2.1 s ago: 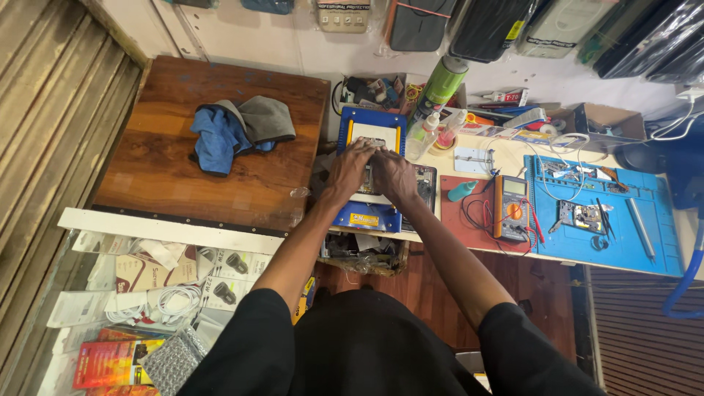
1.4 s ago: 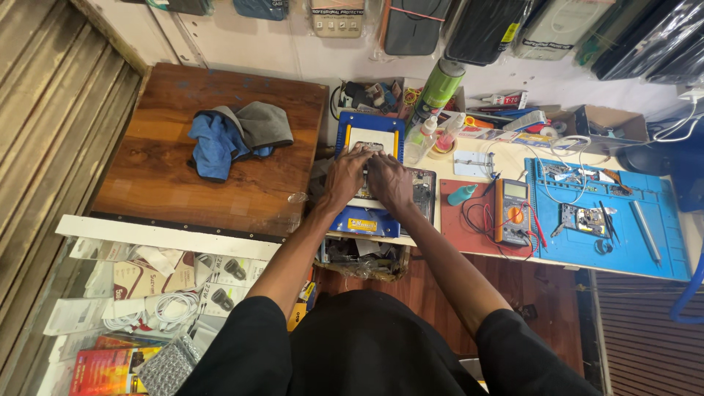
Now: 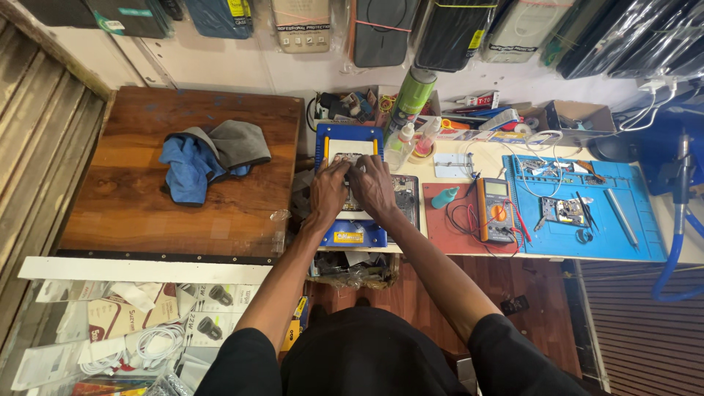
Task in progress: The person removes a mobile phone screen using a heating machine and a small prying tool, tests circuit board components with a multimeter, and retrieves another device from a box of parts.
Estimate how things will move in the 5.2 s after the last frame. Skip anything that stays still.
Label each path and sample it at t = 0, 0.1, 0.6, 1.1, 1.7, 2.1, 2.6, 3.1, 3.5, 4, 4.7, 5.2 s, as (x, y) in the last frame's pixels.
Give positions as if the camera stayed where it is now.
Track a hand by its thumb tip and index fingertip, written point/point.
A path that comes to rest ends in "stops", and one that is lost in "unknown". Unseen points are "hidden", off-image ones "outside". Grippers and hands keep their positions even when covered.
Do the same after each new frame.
left hand: (336, 179)/(348, 162) (337, 178)/(349, 162) (338, 178)/(349, 159) (337, 178)/(348, 159) (340, 182)/(349, 161) (338, 179)/(349, 160) (339, 179)/(348, 161) (340, 175)/(348, 161) (337, 179)/(349, 162) (352, 192)/(355, 173) (349, 221)/(345, 201) (363, 180)/(336, 165)
right hand: (351, 176)/(349, 167) (352, 176)/(348, 167) (353, 176)/(353, 172) (353, 178)/(353, 170) (352, 177)/(352, 169) (352, 178)/(352, 170) (352, 177)/(353, 172) (352, 176)/(352, 171) (354, 177)/(352, 172) (362, 197)/(359, 180) (375, 247)/(379, 224) (363, 236)/(376, 225)

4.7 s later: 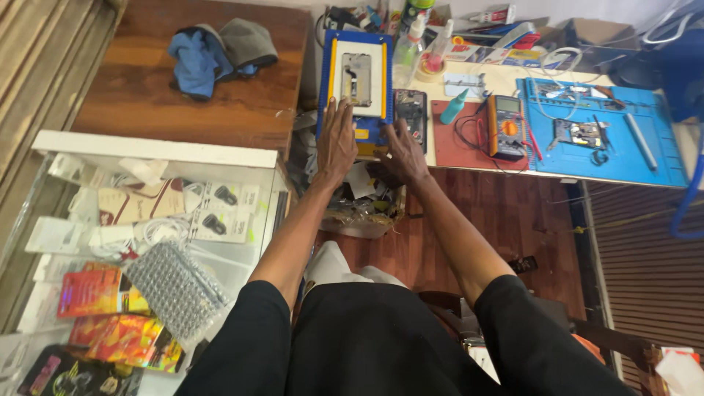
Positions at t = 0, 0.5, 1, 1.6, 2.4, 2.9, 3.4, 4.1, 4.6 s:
left hand: (352, 126)/(348, 104) (367, 89)/(340, 74) (359, 78)/(343, 65) (354, 76)/(338, 56) (356, 75)/(338, 54) (333, 96)/(332, 83) (333, 116)/(332, 111) (347, 155)/(344, 141) (339, 205)/(337, 204)
right hand: (378, 156)/(382, 128) (366, 139)/(379, 129) (377, 79)/(375, 70) (371, 83)/(364, 75) (365, 81)/(363, 76) (349, 99)/(346, 90) (351, 118)/(351, 114) (366, 176)/(356, 162) (390, 208)/(388, 202)

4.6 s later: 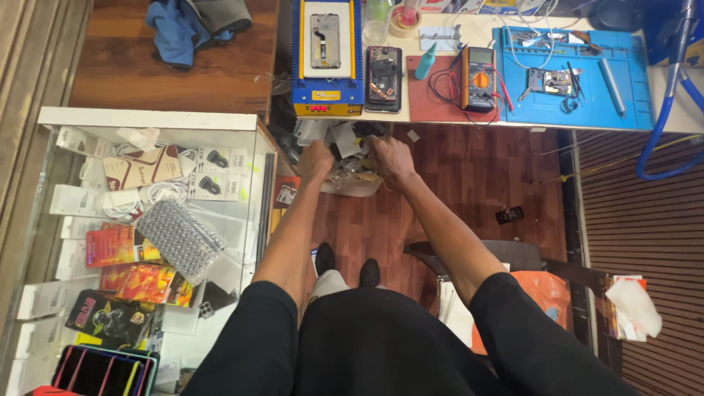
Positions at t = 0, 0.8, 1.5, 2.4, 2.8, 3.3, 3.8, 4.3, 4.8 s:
phone screen panel with yellow label and pale blue back: hidden hidden hidden (360, 134) (360, 134) (358, 136) (361, 122) (363, 111) (375, 127)
left hand: (326, 152)/(324, 150) (337, 131)/(336, 130) (350, 115)/(351, 112) (351, 135)/(351, 125) (353, 141)/(352, 130) (349, 136)/(353, 134) (347, 127)/(346, 119) (342, 111)/(339, 102) (360, 112)/(349, 113)
right hand: (372, 150)/(370, 144) (368, 135)/(366, 127) (389, 111)/(396, 107) (397, 121)/(397, 113) (365, 144)/(368, 137) (363, 140)/(363, 138) (378, 114)/(380, 113) (385, 110)/(388, 108) (389, 125)/(387, 120)

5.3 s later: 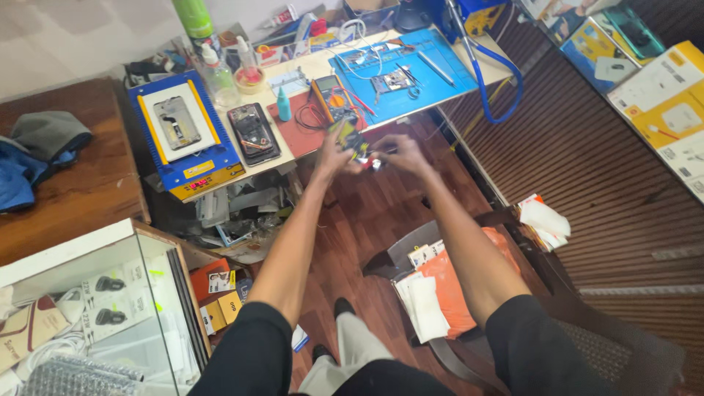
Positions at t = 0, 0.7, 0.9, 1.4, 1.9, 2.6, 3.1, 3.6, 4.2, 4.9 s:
phone screen panel with yellow label and pale blue back: (352, 141) (389, 103) stops
red multimeter probe: (363, 105) (363, 105) (363, 105) (363, 105) (369, 102) (376, 103) (378, 107) (353, 120) (314, 129) (319, 134)
black multimeter probe: hidden hidden hidden (331, 105) (323, 106) (321, 119) (322, 95) (320, 109) (318, 144) (318, 144)
left hand: (351, 151)/(344, 117) (358, 123)/(350, 110) (343, 119)/(344, 118) (341, 121)/(340, 125) (325, 123)/(323, 119) (324, 125)/(321, 121) (331, 102)/(325, 99) (328, 129)/(329, 127) (292, 117)/(295, 117) (180, 163)/(187, 161)
right hand: (373, 156)/(375, 147) (417, 102)/(422, 91) (386, 99)/(382, 90) (372, 123)/(361, 112) (370, 123)/(369, 118) (380, 117)/(382, 114) (382, 113)/(379, 110) (355, 119)/(348, 116) (316, 96)/(314, 93) (193, 146)/(175, 141)

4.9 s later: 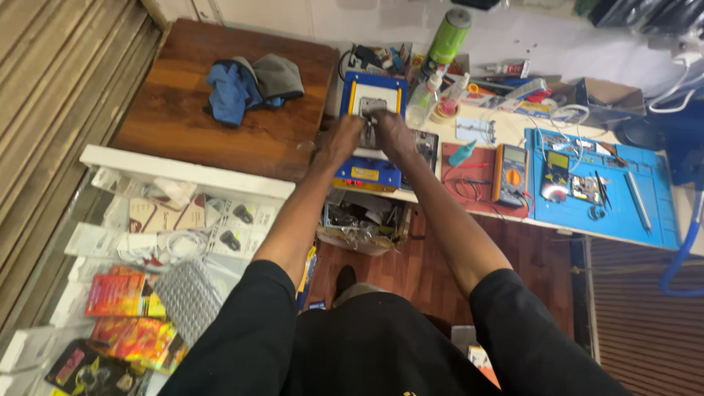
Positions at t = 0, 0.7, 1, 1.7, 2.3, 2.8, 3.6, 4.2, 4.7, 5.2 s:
left hand: (354, 129)/(358, 130) (358, 122)/(366, 121) (363, 121)/(367, 120) (361, 131)/(364, 104) (354, 120)/(360, 103) stops

